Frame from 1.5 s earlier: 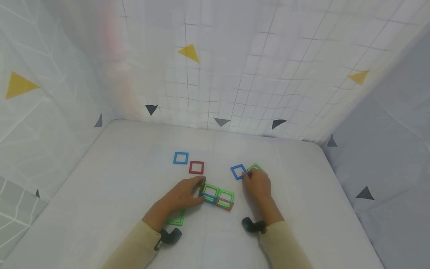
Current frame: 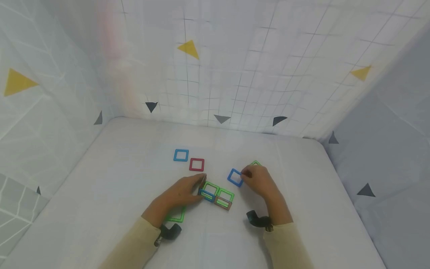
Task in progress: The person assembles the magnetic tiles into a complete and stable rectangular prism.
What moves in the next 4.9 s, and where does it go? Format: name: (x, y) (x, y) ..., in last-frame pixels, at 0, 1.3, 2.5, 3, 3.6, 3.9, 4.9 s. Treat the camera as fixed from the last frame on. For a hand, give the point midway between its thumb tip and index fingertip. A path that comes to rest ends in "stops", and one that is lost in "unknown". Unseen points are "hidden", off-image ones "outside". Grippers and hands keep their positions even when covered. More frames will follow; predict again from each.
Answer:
dark blue square tile: (236, 178) (228, 185) (215, 181) stops
right hand: (245, 176) (237, 185) (223, 180) (221, 180) (241, 171) (257, 169) (260, 172)

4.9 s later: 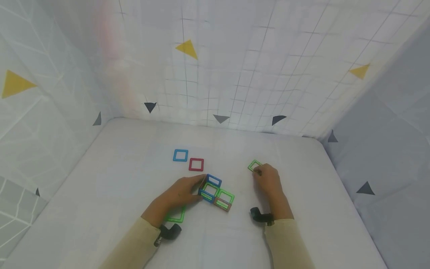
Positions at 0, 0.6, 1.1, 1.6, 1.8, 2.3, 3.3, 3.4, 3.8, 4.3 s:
green and red two-sided square tile: (256, 167) (256, 167) (257, 166) (258, 166) (257, 165) (253, 167) (248, 171) (248, 172) (246, 175) (243, 178)
right hand: (259, 172) (262, 170) (265, 165) (266, 165) (266, 165) (262, 167) (256, 174) (255, 174) (254, 178) (251, 181)

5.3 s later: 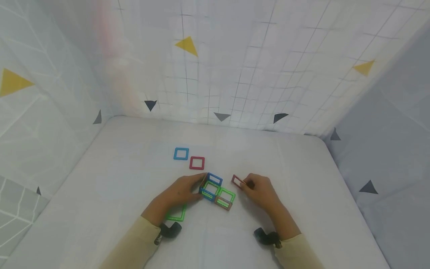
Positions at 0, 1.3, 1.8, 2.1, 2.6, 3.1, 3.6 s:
green and red two-sided square tile: (238, 182) (232, 187) (230, 187) (230, 187) (230, 187) (229, 187) hidden
right hand: (245, 185) (240, 190) (238, 190) (238, 190) (237, 190) (238, 194) unknown

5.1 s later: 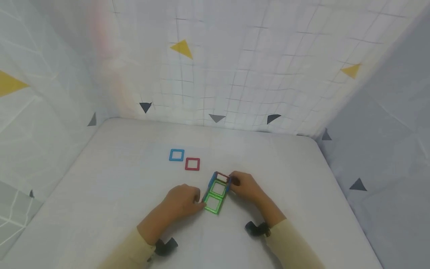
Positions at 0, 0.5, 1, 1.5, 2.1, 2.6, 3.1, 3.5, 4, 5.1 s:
dark blue square tile: (228, 187) (228, 196) (225, 201) stops
green and red two-sided square tile: (222, 203) (213, 202) (208, 200) stops
green square tile: (172, 212) (172, 212) (172, 212) (172, 212) (173, 211) (174, 210) (181, 205) (184, 199) (186, 195) (195, 190)
left hand: (206, 205) (205, 190) (205, 183) (189, 199) (184, 214) (186, 213) (192, 207) (195, 201) (196, 196) (203, 190)
right hand: (233, 183) (237, 195) (236, 203) stops

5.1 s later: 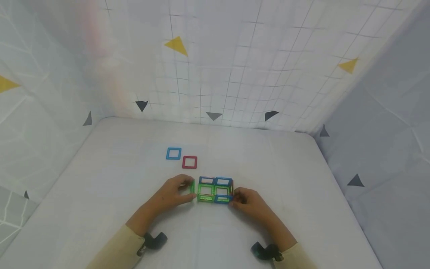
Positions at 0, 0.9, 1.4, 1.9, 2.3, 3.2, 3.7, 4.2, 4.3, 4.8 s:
left hand: (200, 189) (203, 187) (204, 187) (205, 185) (204, 186) (194, 175) (192, 170) (194, 166) stops

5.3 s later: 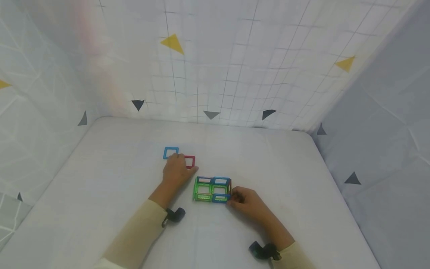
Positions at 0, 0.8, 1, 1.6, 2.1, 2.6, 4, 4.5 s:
red square tile: (188, 162) (189, 165) (190, 165) (190, 167) (190, 168) (193, 169) (201, 182) (203, 186)
left hand: (194, 164) (193, 167) (193, 168) (194, 170) (195, 171) (197, 172) (208, 187) (209, 189)

